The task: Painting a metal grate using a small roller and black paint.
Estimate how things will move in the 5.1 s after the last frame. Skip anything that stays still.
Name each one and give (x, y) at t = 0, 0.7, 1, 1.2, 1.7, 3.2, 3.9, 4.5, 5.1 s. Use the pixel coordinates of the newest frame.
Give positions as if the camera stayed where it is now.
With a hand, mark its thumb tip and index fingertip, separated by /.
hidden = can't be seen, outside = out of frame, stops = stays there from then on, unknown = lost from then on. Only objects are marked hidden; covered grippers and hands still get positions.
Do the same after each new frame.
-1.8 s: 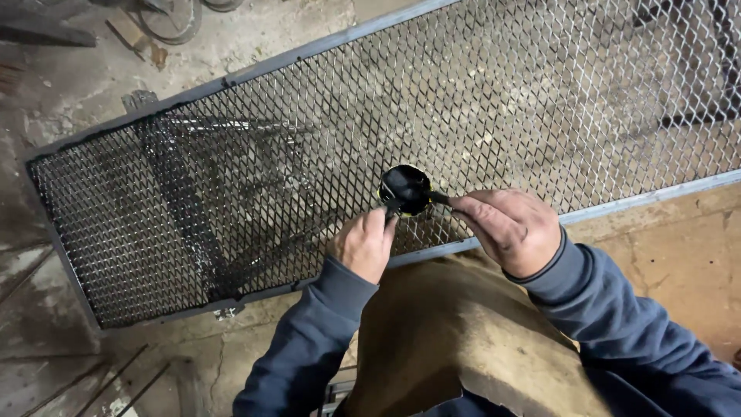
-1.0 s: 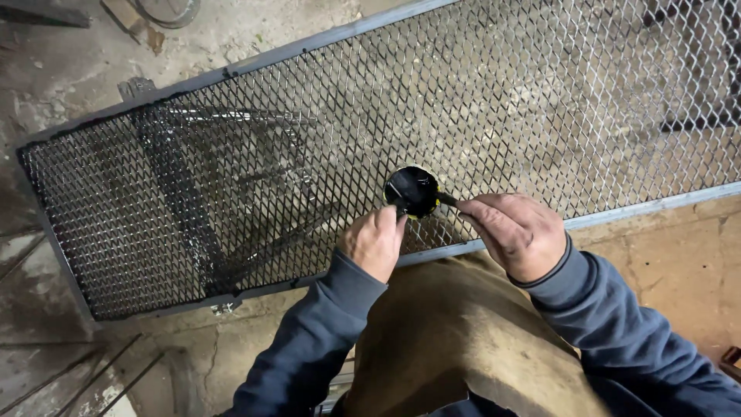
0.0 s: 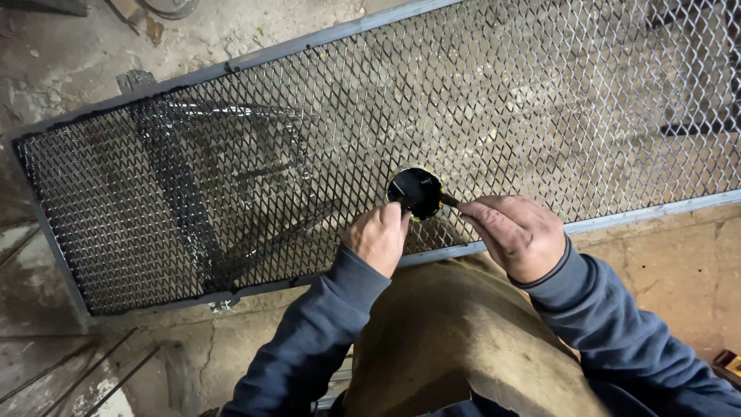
small paint roller: (403, 204) (403, 200) (403, 199) (402, 199) (400, 203) (399, 203) (442, 227) (366, 265) (346, 236)
black-handled paintbrush: (447, 199) (443, 206) (443, 206) (445, 202) (442, 209) (439, 210) (490, 210) (519, 193) (484, 203)
left hand: (406, 213)/(394, 214) (407, 210)/(397, 206) (406, 207)/(394, 207) (402, 207)/(392, 205) (404, 215)/(392, 209) (401, 212)/(391, 210) (440, 242)/(430, 234) (363, 290)/(354, 279) (356, 263)/(340, 247)
right hand: (471, 220)/(466, 206) (464, 224)/(460, 210) (464, 224)/(459, 209) (468, 223)/(464, 208) (464, 232)/(460, 217) (458, 236)/(451, 219) (540, 249)/(541, 238) (568, 224)/(570, 220) (493, 237)/(490, 228)

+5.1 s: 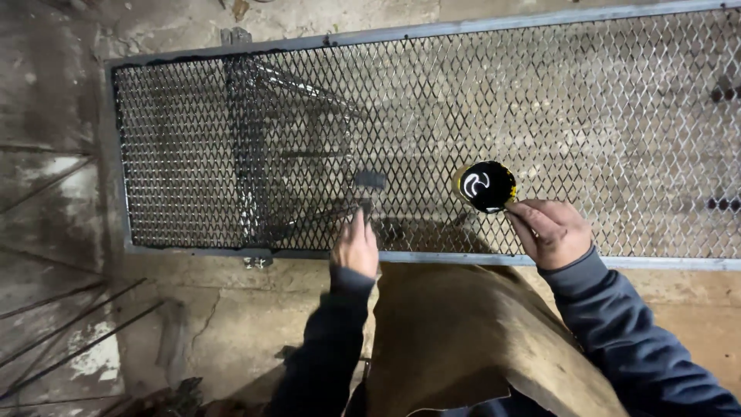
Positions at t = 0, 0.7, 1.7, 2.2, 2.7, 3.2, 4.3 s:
small paint roller: (365, 199) (359, 211) (345, 66) (342, 61) (340, 63) (319, 74) (347, 103)
black-handled paintbrush: (506, 204) (487, 185) stops
left hand: (368, 227)/(357, 208) (364, 239)/(352, 218) (348, 91)/(335, 75) (346, 84)/(334, 70) (335, 85)/(328, 75) (317, 100)/(313, 82) (350, 135)/(342, 114)
right hand: (512, 216)/(512, 204) (499, 230)/(524, 183) (508, 223)/(527, 197) (510, 224)/(525, 202) (509, 224)/(521, 205) (505, 224)/(517, 205) (504, 232)/(516, 215)

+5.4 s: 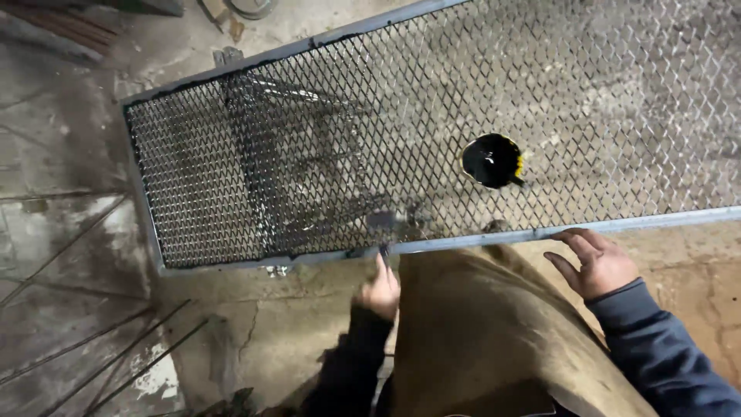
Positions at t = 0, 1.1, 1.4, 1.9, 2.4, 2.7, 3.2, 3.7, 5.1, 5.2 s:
small paint roller: (382, 240) (365, 223) (424, 206) (415, 209) (420, 203) (423, 198) (475, 178) (450, 217) (447, 234) (438, 195)
yellow can of black paint: (491, 161) (491, 161) (491, 161) (491, 161) (491, 161) (491, 161) (491, 161) (491, 161) (647, 173) (647, 174)
black-handled paintbrush: (514, 180) (514, 180) (514, 180) (514, 180) (514, 180) (514, 180) (514, 180) (514, 180) (692, 194) (690, 194)
left hand: (389, 272)/(377, 253) (340, 251)/(347, 228) (383, 225)/(407, 208) (375, 228)/(397, 210) (385, 225)/(404, 206) (385, 222)/(405, 202) (432, 201)/(452, 181) (411, 243)/(424, 222) (459, 267)/(442, 248) (450, 221)/(432, 207)
right hand: (549, 256)/(557, 239) (562, 279)/(573, 264) (557, 293)/(568, 279) (554, 302)/(567, 289) (554, 304)/(567, 292) (556, 304)/(568, 291) (555, 309)/(569, 296) (534, 206)/(589, 155) (606, 197)/(623, 163) (606, 198)/(620, 164)

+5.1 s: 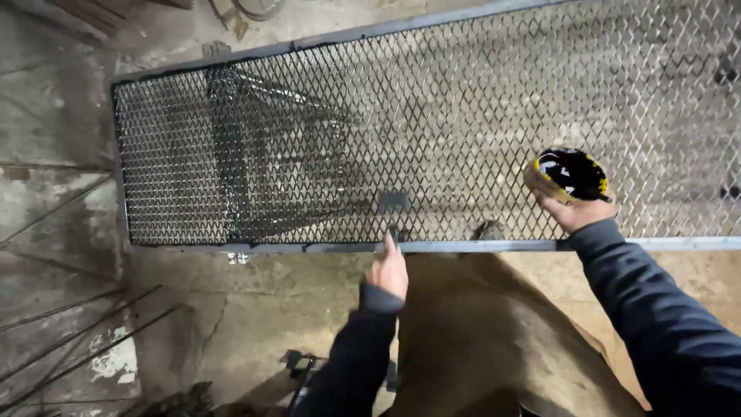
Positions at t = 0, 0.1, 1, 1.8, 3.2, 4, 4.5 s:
small paint roller: (393, 220) (388, 182) (361, 87) (356, 56) (330, 37) (326, 63) (325, 71)
yellow can of black paint: (567, 176) (570, 177) (544, 115) stops
black-handled paintbrush: (600, 196) (602, 197) (571, 125) stops
left hand: (399, 253)/(387, 233) (396, 208)/(382, 193) (367, 113)/(356, 100) (361, 79)/(351, 68) (332, 58)/(323, 56) (328, 88)/(319, 83) (324, 89)/(315, 81)
right hand: (535, 197)/(553, 169) (534, 197)/(550, 169) (552, 226)/(606, 189) (566, 266)/(596, 261) (564, 282)/(586, 276) (567, 281)/(589, 269) (565, 273)/(585, 261)

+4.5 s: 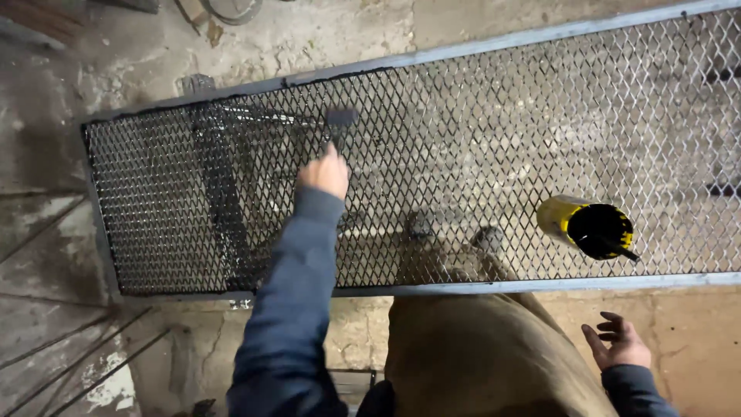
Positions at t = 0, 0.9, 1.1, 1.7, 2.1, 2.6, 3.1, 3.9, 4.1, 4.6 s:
small paint roller: (336, 134) (366, 135) (352, 223) (401, 143) (364, 260) (384, 233) (402, 195) (398, 91) (381, 180) (375, 127)
left hand: (336, 155)/(325, 143) (365, 173)/(354, 153) (347, 260)/(341, 236) (393, 184)/(385, 160) (352, 295)/(353, 273) (375, 269)/(371, 244) (393, 240)/(385, 212) (394, 130)/(385, 105) (376, 216)/(369, 191) (389, 159)/(369, 140)
right hand: (584, 326)/(603, 313) (576, 324)/(594, 310) (573, 327)/(591, 316) (572, 338)/(587, 326) (567, 340)/(582, 328) (575, 338)/(589, 326) (576, 333)/(589, 321) (581, 342)/(593, 331) (579, 342)/(591, 334) (593, 332)/(607, 323)

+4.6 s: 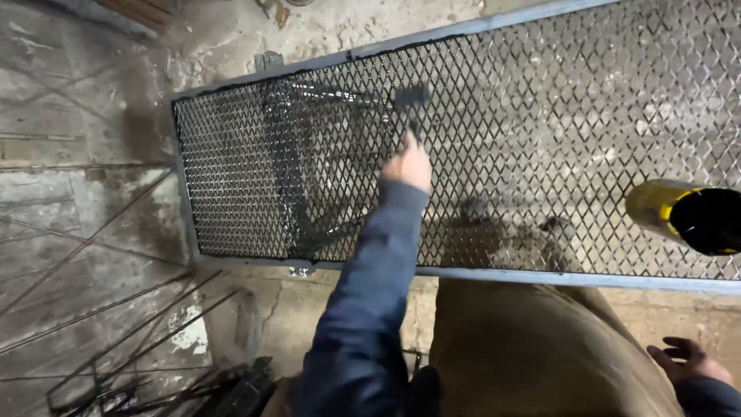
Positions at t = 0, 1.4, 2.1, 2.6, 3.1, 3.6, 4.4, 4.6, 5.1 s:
small paint roller: (411, 117) (448, 225) (466, 208) (414, 228) (421, 236) (440, 229) (459, 245) (459, 246) (481, 240)
yellow can of black paint: (690, 217) (690, 217) (690, 217) (690, 217) (690, 217) (690, 217) (690, 217) (690, 217) (599, 199)
black-handled paintbrush: (700, 266) (700, 266) (700, 266) (700, 266) (700, 266) (700, 266) (700, 266) (700, 266) (638, 213)
left hand: (423, 149)/(405, 130) (447, 247)/(440, 233) (444, 231)/(448, 213) (379, 244)/(398, 229) (384, 246)/(407, 233) (397, 242)/(422, 228) (412, 258)/(436, 244) (429, 266)/(428, 255) (486, 274)/(471, 255)
right hand: (649, 349)/(669, 342) (673, 329)/(696, 313) (636, 344)/(652, 332) (600, 368)/(615, 368) (601, 362)/(618, 360) (604, 360)/(621, 359) (654, 303)/(698, 292) (623, 249)/(697, 206) (604, 232)/(626, 188)

